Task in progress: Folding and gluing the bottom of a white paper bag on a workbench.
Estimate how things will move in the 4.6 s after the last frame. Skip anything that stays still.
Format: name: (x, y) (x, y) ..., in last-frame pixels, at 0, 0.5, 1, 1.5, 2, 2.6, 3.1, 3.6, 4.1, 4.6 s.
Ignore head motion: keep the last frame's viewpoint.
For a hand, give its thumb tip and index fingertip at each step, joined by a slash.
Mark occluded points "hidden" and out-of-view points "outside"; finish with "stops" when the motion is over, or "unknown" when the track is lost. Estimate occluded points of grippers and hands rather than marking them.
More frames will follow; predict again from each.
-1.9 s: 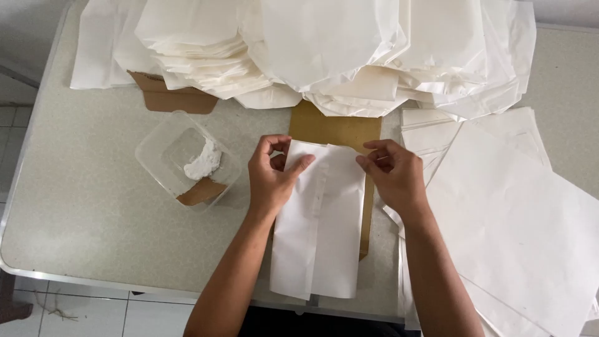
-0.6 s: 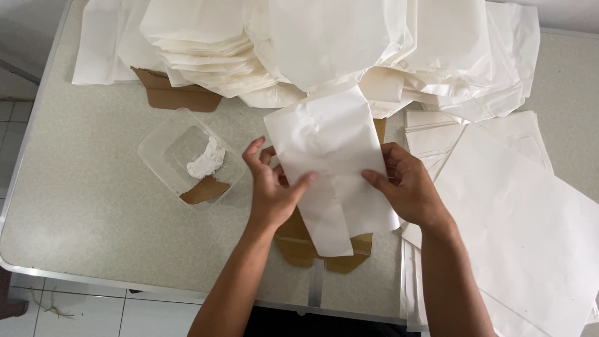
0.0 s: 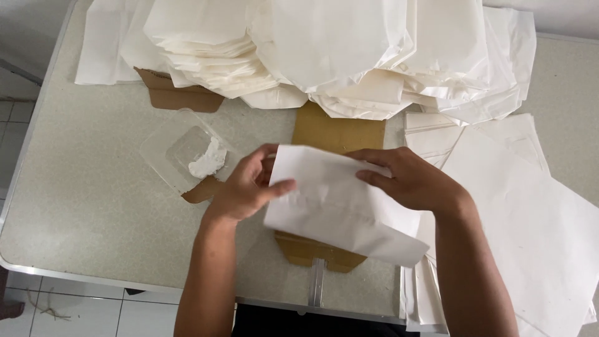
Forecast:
white paper bag: (344, 204) (324, 170) (329, 177) (343, 189) (328, 201) (356, 186) (352, 191) stops
small brown cardboard glue spreader: (201, 191) (201, 191) (201, 191) (201, 191) (201, 191) (201, 191) (194, 186) (191, 175) (189, 164) (180, 172)
left hand: (297, 190)/(294, 152) (272, 173)/(262, 154) (285, 202)/(263, 169) (286, 226)/(287, 178) (278, 197)/(283, 158) (331, 183)/(310, 140) (327, 192)/(322, 143) (328, 195)/(329, 150) stops
right hand: (361, 171)/(350, 160) (391, 149)/(407, 137) (410, 135)/(402, 146) (402, 128)/(397, 133) (368, 150)/(364, 148) (245, 190)/(233, 181) (202, 193)/(205, 207) (189, 189)/(188, 191) (202, 164)/(197, 160) (200, 167)/(191, 172)

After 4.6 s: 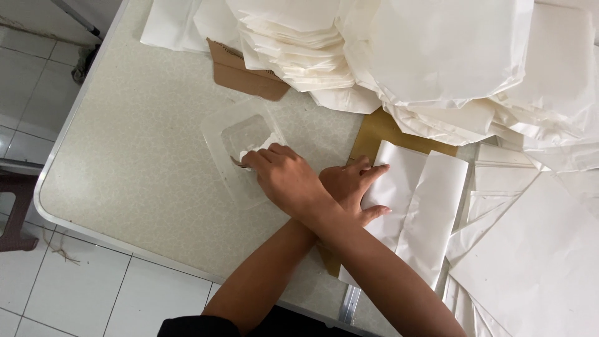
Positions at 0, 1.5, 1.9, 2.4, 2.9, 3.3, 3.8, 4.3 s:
white paper bag: (409, 215) (385, 232) (390, 234) (387, 232) (385, 232) (386, 238) (382, 238) (380, 239)
small brown cardboard glue spreader: (238, 162) (465, 145) (473, 136) (462, 141) (463, 145) (435, 166) (410, 180) (406, 190)
left hand: (384, 214)/(386, 169) (399, 202)/(401, 185) (421, 200)/(396, 163) (419, 184)/(400, 156) (418, 189)/(417, 189) (416, 205)/(424, 205) (408, 221)/(420, 215) (407, 223)/(411, 220)
right hand: (259, 161)/(249, 164) (464, 152)/(482, 143) (470, 144)/(484, 134) (450, 147)/(462, 137) (453, 149)/(463, 140) (450, 171)/(440, 162) (431, 179)/(413, 180) (423, 189)/(412, 198)

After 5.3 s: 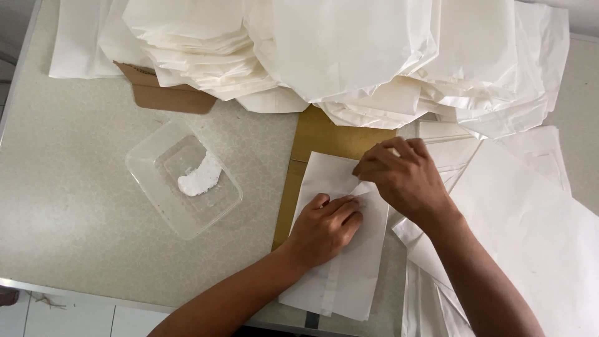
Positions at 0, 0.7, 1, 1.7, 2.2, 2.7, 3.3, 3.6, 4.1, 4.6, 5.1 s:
white paper bag: (336, 236) (340, 237) (339, 235) (334, 223) (332, 218) (332, 218) (332, 218) (332, 218) (331, 217) (338, 209) (362, 220)
small brown cardboard glue spreader: (360, 171) (257, 170) (242, 182) (206, 211) stops
left hand: (357, 216)/(361, 216) (357, 212)/(357, 217) (341, 206)/(357, 203) (335, 196)/(334, 161) (336, 194)/(336, 161) (337, 196)/(336, 160) (322, 191)/(336, 159) (323, 188)/(326, 150) (320, 183)/(323, 150) (317, 165)/(314, 169) (316, 169)/(311, 160)
right hand: (377, 166)/(366, 176) (289, 162)/(263, 163) (197, 212)/(206, 219) (343, 165)/(339, 161) (347, 166)/(339, 151) (337, 174)/(340, 145) (335, 187)/(340, 144) (335, 189)/(341, 142) (347, 172)/(346, 137) (370, 173)/(375, 146) (380, 172)/(402, 114)

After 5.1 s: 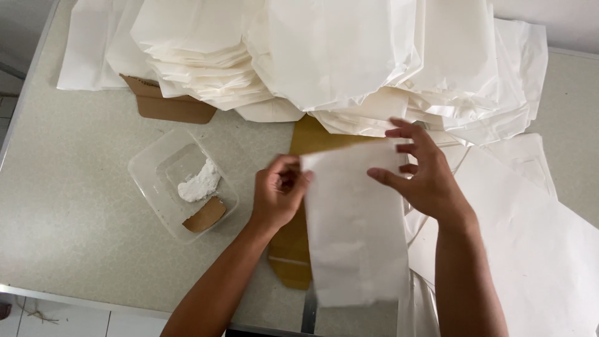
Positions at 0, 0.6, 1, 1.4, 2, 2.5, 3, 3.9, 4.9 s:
white paper bag: (356, 223) (347, 203) (333, 239) (354, 222) (349, 218) (349, 218) (338, 215) (351, 235) (346, 223)
left hand: (311, 174)/(306, 166) (266, 161)/(297, 176) (268, 167)/(321, 180) (319, 234)/(337, 207) (309, 179)/(320, 170) (301, 163)/(313, 150) (299, 154)/(314, 139) (319, 158)/(310, 152) (329, 178)/(327, 147)
right hand: (372, 176)/(392, 121) (387, 187)/(380, 180) (350, 203)/(329, 202) (336, 194)/(330, 172) (377, 154)/(382, 128) (374, 150)/(372, 136) (372, 156)/(372, 143) (367, 169)/(368, 153) (370, 156)/(370, 150)

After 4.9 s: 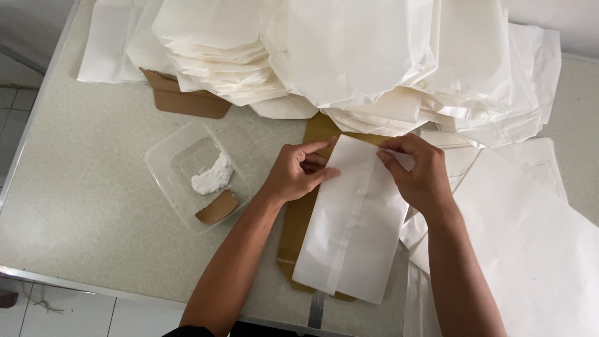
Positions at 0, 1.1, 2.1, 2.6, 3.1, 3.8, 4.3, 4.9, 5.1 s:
white paper bag: (354, 219) (360, 212) (338, 193) (334, 192) (356, 199) (374, 187) (353, 232) (335, 224) (333, 222)
left hand: (338, 174)/(337, 144) (336, 176)/(334, 165) (318, 160)/(319, 150) (317, 160)/(318, 147) (326, 188)/(334, 163) (327, 186)/(326, 154) (329, 177)/(336, 159) (325, 164)/(319, 143) (326, 155)/(311, 143)
right hand: (380, 154)/(380, 148) (392, 148)/(391, 137) (411, 151)/(405, 152) (381, 156)/(403, 137) (419, 162)/(432, 164) (410, 164)/(406, 154) (381, 178)/(379, 146) (373, 170)/(375, 154) (372, 168)/(371, 159)

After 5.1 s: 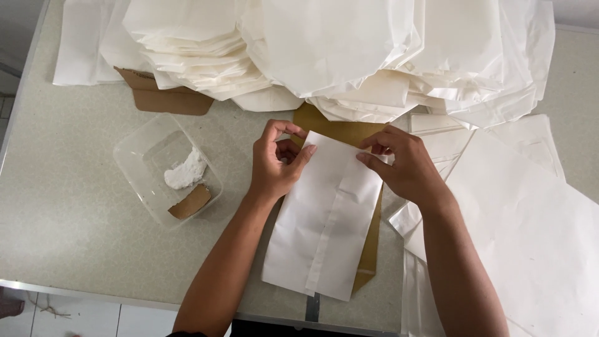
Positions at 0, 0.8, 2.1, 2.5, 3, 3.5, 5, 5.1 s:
white paper bag: (325, 215) (331, 213) (329, 216) (339, 224) (329, 224) stops
left hand: (314, 147)/(298, 135) (328, 157)/(322, 140) (333, 189)/(321, 153) (333, 184)/(327, 160) (337, 186)/(332, 142) (339, 190)/(334, 159) (357, 260)/(352, 236) (361, 267)/(359, 234)
right hand: (362, 158)/(361, 148) (361, 153)/(357, 148) (354, 188)/(358, 171) (354, 191)/(350, 167) (354, 201)/(354, 166) (356, 203)/(350, 176) (357, 164)/(361, 148) (352, 163)/(361, 151)

